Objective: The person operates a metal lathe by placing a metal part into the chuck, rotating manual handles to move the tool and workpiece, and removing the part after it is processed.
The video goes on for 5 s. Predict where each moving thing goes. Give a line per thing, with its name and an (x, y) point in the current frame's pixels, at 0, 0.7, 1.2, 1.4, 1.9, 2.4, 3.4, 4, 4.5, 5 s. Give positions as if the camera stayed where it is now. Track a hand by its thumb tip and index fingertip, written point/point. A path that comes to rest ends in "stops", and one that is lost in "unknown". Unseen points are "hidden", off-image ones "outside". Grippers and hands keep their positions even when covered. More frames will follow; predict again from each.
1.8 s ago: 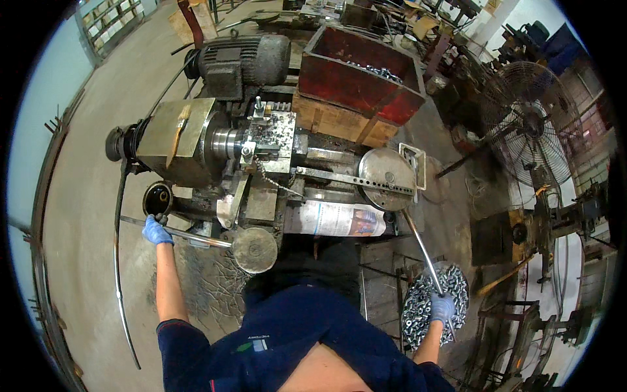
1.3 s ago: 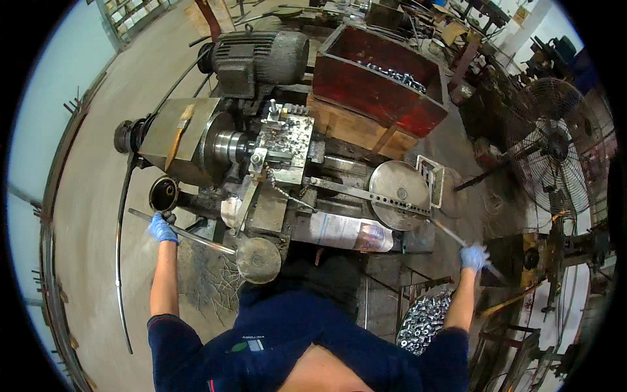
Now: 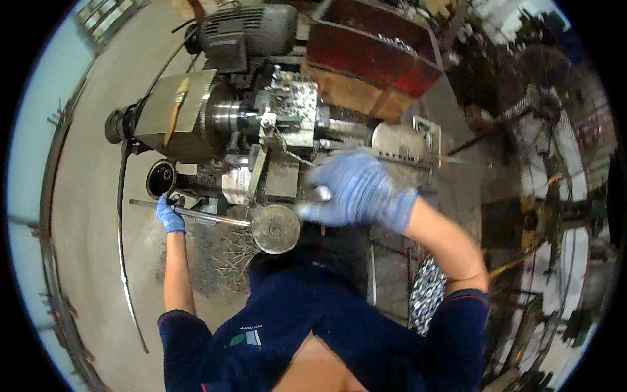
long curved chuck lever: (122, 250) (122, 250) (122, 250) (122, 250) (122, 250) (122, 250) (137, 235) (163, 200) stops
wooden-handled brush: (177, 110) (177, 110) (177, 110) (177, 110) (177, 110) (177, 110) (177, 110) (184, 121) (251, 125) (174, 109)
small machined metal part: (252, 118) (252, 118) (252, 118) (252, 118) (252, 118) (249, 116) (313, 74) (353, 168) (382, 198) (419, 209)
curly metal shaving: (292, 154) (327, 155) hidden hidden hidden hidden hidden hidden hidden hidden
left hand: (163, 194)/(168, 192) (160, 195)/(168, 192) (188, 210)/(182, 211) (210, 205)/(201, 205) (209, 211)/(202, 207) (112, 229)/(110, 227) (149, 230)/(138, 232) (186, 137)/(178, 122) (244, 142)/(245, 134) (171, 129)/(168, 118)
right hand: (304, 213)/(322, 191) (329, 193)/(339, 170) (376, 282)/(386, 280) (377, 264)/(385, 262) (386, 227)/(392, 221) (239, 136)/(254, 121) (303, 74)/(326, 75) (345, 174)/(353, 162) (371, 203)/(375, 196) (415, 209)/(421, 206)

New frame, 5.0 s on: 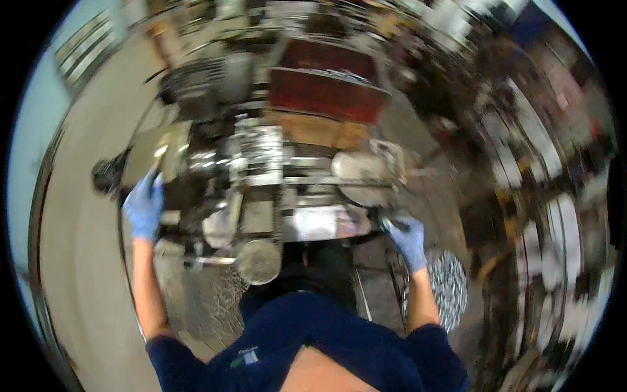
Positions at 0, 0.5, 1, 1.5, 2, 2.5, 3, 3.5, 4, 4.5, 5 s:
long curved chuck lever: (127, 269) (127, 269) (127, 269) (127, 269) (127, 269) (127, 269) (127, 269) (133, 300) (104, 282) (115, 295) (115, 295)
small machined metal part: (390, 223) (433, 272) hidden hidden hidden hidden hidden hidden hidden hidden hidden
small metal blank: hidden hidden hidden (422, 259) (325, 221) (278, 220) (231, 160) (226, 158) stops
left hand: (157, 178)/(153, 168) (208, 237)/(204, 239) (206, 236)/(204, 240) (204, 235)/(204, 240) (306, 210)/(314, 221) (280, 213)/(275, 221) (130, 266)/(123, 266) (142, 295)/(136, 299) (107, 298)/(105, 296) (190, 260)/(183, 261) (166, 260)/(161, 260)
right hand: (384, 224)/(390, 220) (437, 269)/(441, 276) (419, 262)/(427, 259) (421, 256)/(430, 257) (330, 248)/(329, 232) (275, 250)/(278, 233) (222, 181)/(241, 164) (218, 182)/(231, 165) (207, 182)/(219, 167) (285, 164)/(296, 157) (416, 182)/(423, 166)

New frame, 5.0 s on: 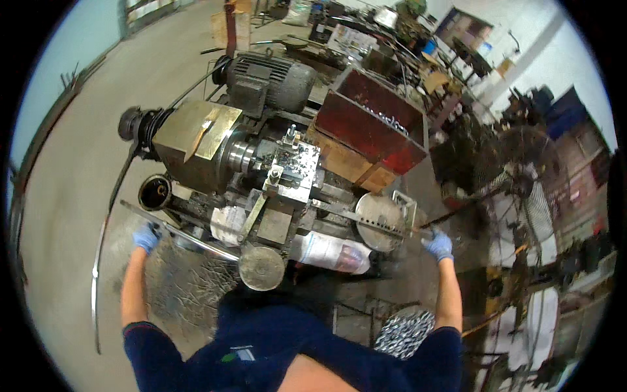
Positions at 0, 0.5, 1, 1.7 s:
straight steel carriage feed lever: (434, 236) (438, 265) (419, 294) (417, 294)
left hand: (159, 231)/(154, 228) (135, 204)/(139, 214) (146, 204)/(150, 209) (146, 204)/(148, 207)
right hand: (422, 240)/(432, 227) (433, 270)/(441, 269) (428, 336)/(436, 340) (423, 340)/(435, 342)

